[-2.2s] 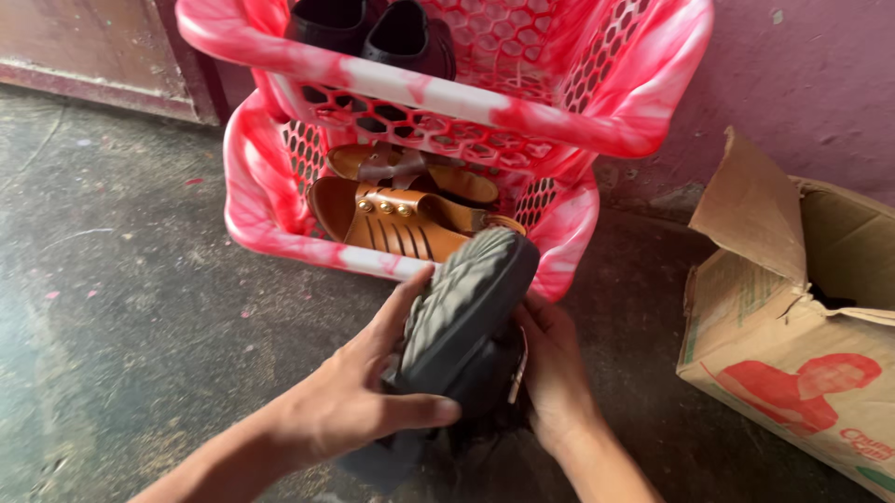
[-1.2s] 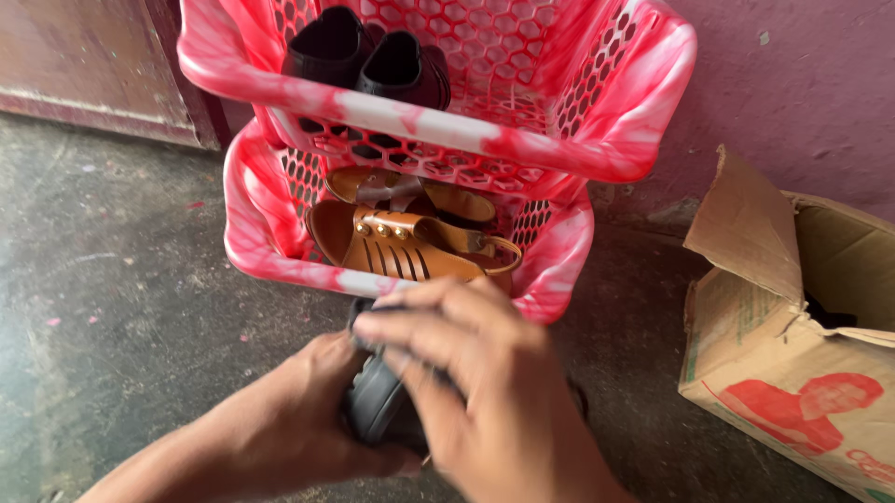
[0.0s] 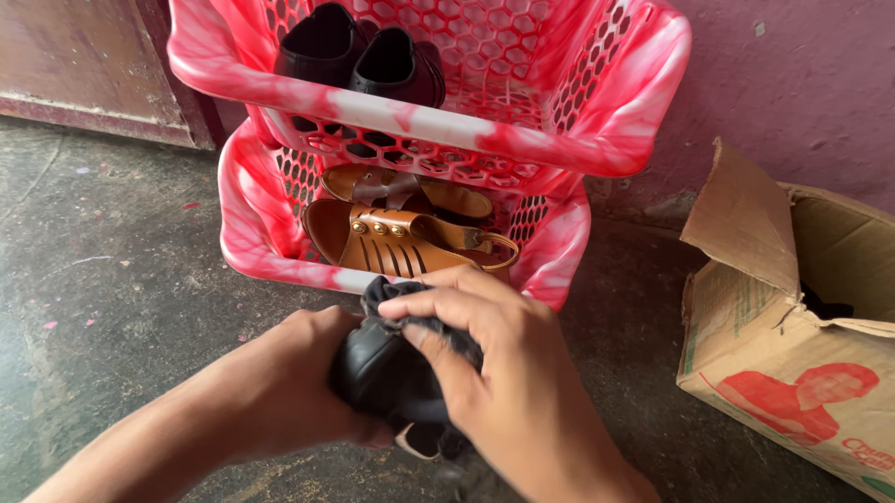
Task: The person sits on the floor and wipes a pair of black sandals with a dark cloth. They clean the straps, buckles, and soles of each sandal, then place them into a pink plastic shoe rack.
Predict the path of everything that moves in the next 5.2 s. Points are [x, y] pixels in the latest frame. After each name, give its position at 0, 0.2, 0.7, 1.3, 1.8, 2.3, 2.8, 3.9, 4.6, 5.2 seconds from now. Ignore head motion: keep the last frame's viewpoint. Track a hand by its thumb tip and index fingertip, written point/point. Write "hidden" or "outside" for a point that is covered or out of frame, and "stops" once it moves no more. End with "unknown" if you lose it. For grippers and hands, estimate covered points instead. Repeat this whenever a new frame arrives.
black buckled sandal: [392, 384] [381, 408] [367, 407] [400, 373] [361, 409] [398, 413] [413, 388] [430, 412] [408, 423] [391, 391]
dark cloth: [420, 328] [452, 415] [413, 371] [456, 413] [377, 381] [369, 427] [431, 388] [434, 420] [466, 419] [507, 362]
left hand: [382, 443]/[375, 366] [345, 470]/[365, 377] [327, 468]/[330, 386] [387, 308]/[371, 329] [311, 368]/[269, 384] [313, 375]/[253, 389] [383, 368]/[344, 386] [377, 472]/[368, 447] [380, 457]/[380, 361] [439, 475]/[407, 421]
right hand: [426, 343]/[412, 318] [431, 366]/[419, 346] [403, 363]/[387, 334] [430, 315]/[420, 288] [381, 338]/[358, 294] outside/[333, 488] [430, 457]/[401, 449] [451, 424]/[433, 418] [491, 403]/[454, 388] [550, 286]/[502, 290]

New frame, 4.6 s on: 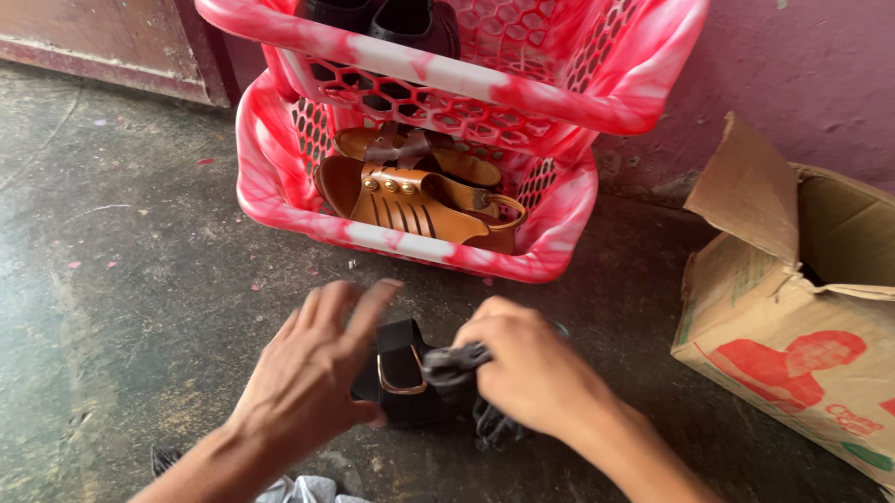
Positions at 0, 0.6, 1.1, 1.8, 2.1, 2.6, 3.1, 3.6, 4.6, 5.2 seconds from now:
black buckled sandal: [417, 380] [401, 350] [299, 334] [356, 340] [354, 346] [358, 346] [352, 336] [377, 359] [379, 377] [383, 373]
dark cloth: [473, 380] [517, 322] [450, 341] [445, 369] [451, 389] [454, 364] [448, 354] [526, 413] [441, 345] [476, 382]
left hand: [389, 411]/[391, 320] [445, 430]/[415, 380] [399, 296]/[402, 312] [348, 371]/[398, 326] [346, 371]/[402, 326] [330, 386]/[404, 335] [322, 396]/[384, 347] [375, 396]/[394, 326] [400, 411]/[392, 335] [408, 407]/[405, 348]
right hand: [498, 366]/[462, 351] [563, 248]/[515, 252] [466, 299]/[453, 287] [483, 406]/[430, 370] [519, 425]/[445, 414] [493, 404]/[426, 375] [463, 378]/[448, 370] [578, 417]/[491, 380] [433, 325]/[440, 279] [454, 330]/[456, 315]

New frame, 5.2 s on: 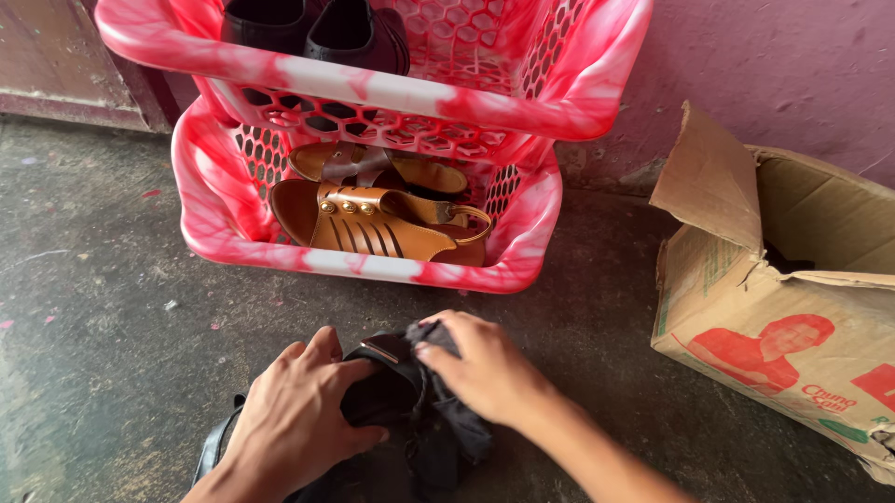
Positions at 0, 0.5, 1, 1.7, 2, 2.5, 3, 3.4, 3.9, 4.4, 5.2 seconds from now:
black buckled sandal: [350, 405] [358, 413] [365, 409] [324, 455] [309, 477] [316, 442] [324, 420] [304, 421] [322, 419] [367, 426] [366, 418]
dark cloth: [447, 405] [448, 399] [453, 399] [505, 396] [500, 429] [484, 406] [428, 381] [416, 385] [425, 363] [468, 373] [450, 381]
left hand: [378, 439]/[372, 375] [378, 441]/[354, 342] [383, 447]/[359, 321] [228, 448]/[302, 381] [336, 454]/[364, 389] [346, 330]/[363, 341] [314, 323]/[404, 318] [294, 334]/[398, 322] [322, 324]/[418, 316] [453, 403]/[484, 385] [451, 399]/[490, 392]
right hand: [420, 353]/[423, 335] [447, 358]/[411, 359] [458, 369]/[410, 367] [575, 312]/[480, 316] [580, 325]/[464, 329] [522, 367]/[441, 366] [402, 376]/[372, 331] [452, 411]/[401, 393] [463, 390]/[404, 359] [482, 376]/[427, 367] [467, 378]/[397, 397]

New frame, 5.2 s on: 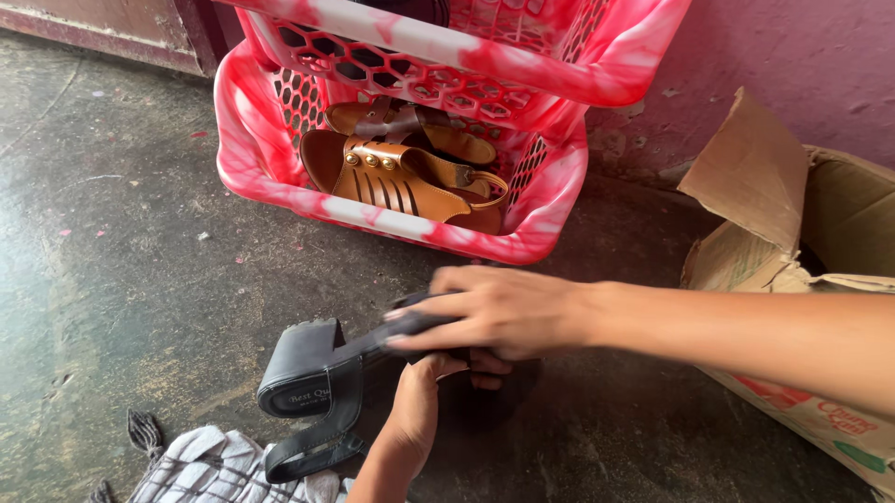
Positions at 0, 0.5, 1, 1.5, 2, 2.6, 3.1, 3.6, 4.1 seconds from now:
black buckled sandal: [371, 370] [377, 370] [338, 398] [377, 359] [379, 350] [385, 338] [388, 338] [395, 339] [446, 355]
dark cloth: [454, 342] [481, 337] [312, 340] [472, 333] [504, 369] [496, 403] [488, 409] [535, 390] [488, 300]
left hand: [455, 365]/[495, 364] [453, 366]/[494, 372] [436, 336]/[479, 334] [450, 361]/[489, 355] [415, 288]/[472, 287] [380, 286]/[473, 314] [393, 284]/[466, 310] [478, 359]/[457, 319] [427, 303]/[431, 304]
right hand: [472, 344]/[400, 348] [498, 337]/[434, 327] [355, 373]/[282, 362] [529, 362]/[432, 321] [515, 321]/[449, 265] [554, 416]/[480, 362] [541, 429]/[471, 368] [572, 330]/[519, 273] [521, 319]/[477, 263]

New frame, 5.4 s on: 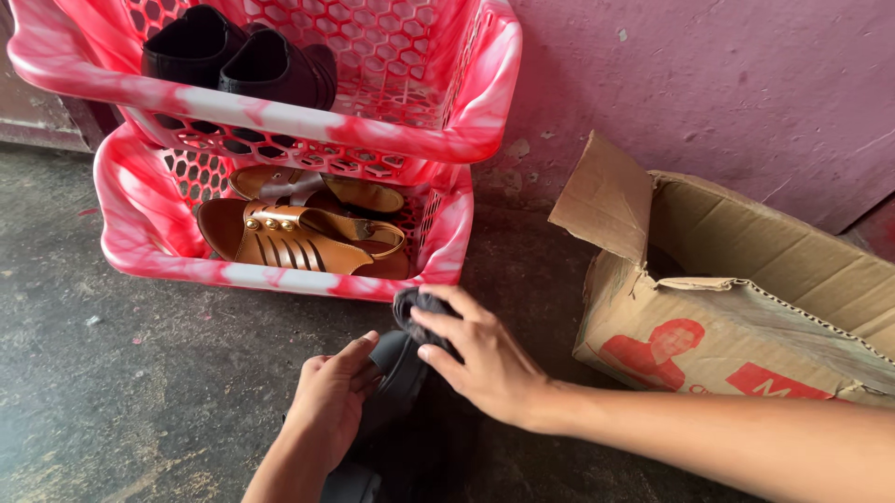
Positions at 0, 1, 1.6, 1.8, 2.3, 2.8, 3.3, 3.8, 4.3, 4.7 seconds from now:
black buckled sandal: [375, 405] [363, 404] [335, 415] [330, 409] [341, 414] [356, 406] [293, 397] [298, 408] [309, 404] [321, 411]
dark cloth: [428, 328] [400, 416] [314, 385] [350, 391] [401, 420] [409, 432] [396, 402] [408, 424] [437, 358] [424, 351]
left hand: [366, 340]/[364, 351] [365, 361]/[370, 374] [298, 403]/[291, 362] [296, 392]/[281, 370] [312, 410]/[279, 434] [337, 423]/[313, 377] [370, 447]/[332, 427] [283, 404]/[281, 331] [249, 399]/[254, 372] [326, 358]/[323, 367]
right hand: [423, 351]/[405, 313] [422, 437]/[381, 432] [331, 400]/[306, 383] [348, 429]/[311, 401] [394, 485]/[363, 465] [422, 478]/[374, 462] [357, 336]/[365, 303] [374, 364]/[362, 353] [449, 216]/[472, 225] [396, 202]/[444, 229]

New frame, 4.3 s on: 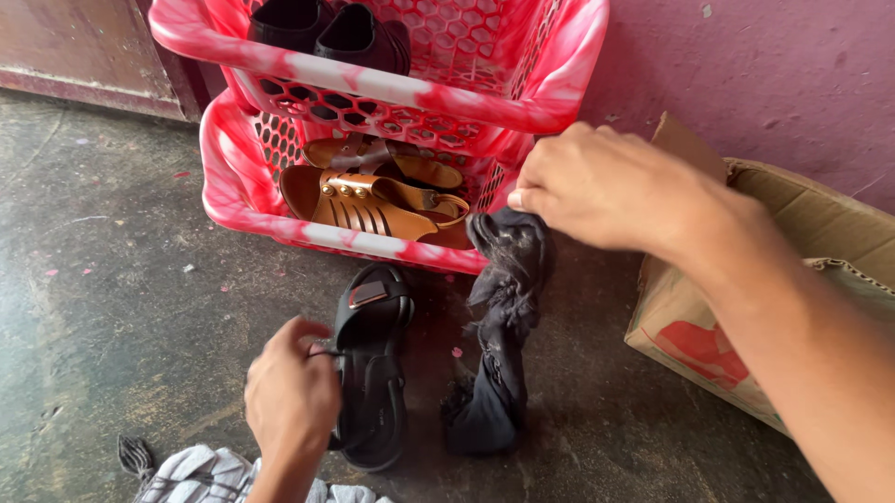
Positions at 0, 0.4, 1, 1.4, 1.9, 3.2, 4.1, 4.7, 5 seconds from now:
black buckled sandal: [369, 366] [383, 371] [300, 356] [320, 375] [327, 366] [325, 364] [320, 364] [314, 367] [301, 371]
dark cloth: [498, 328] [490, 317] [467, 317] [423, 336] [415, 392] [404, 384] [438, 400] [483, 391] [474, 386]
left hand: [318, 355]/[322, 332] [389, 323]/[385, 331] [361, 310]/[362, 338] [311, 312]/[318, 291] [312, 343]/[327, 333] [302, 330]/[317, 333] [299, 327]/[312, 330] [315, 334]/[308, 306] [415, 381]/[399, 345]
right hand: [519, 193]/[539, 204] [475, 174]/[515, 204] [479, 171]/[492, 203] [393, 277]/[353, 236] [376, 381]/[366, 368] [393, 387]/[375, 378] [372, 365]/[364, 367] [488, 354]/[479, 333] [457, 346]/[446, 318]

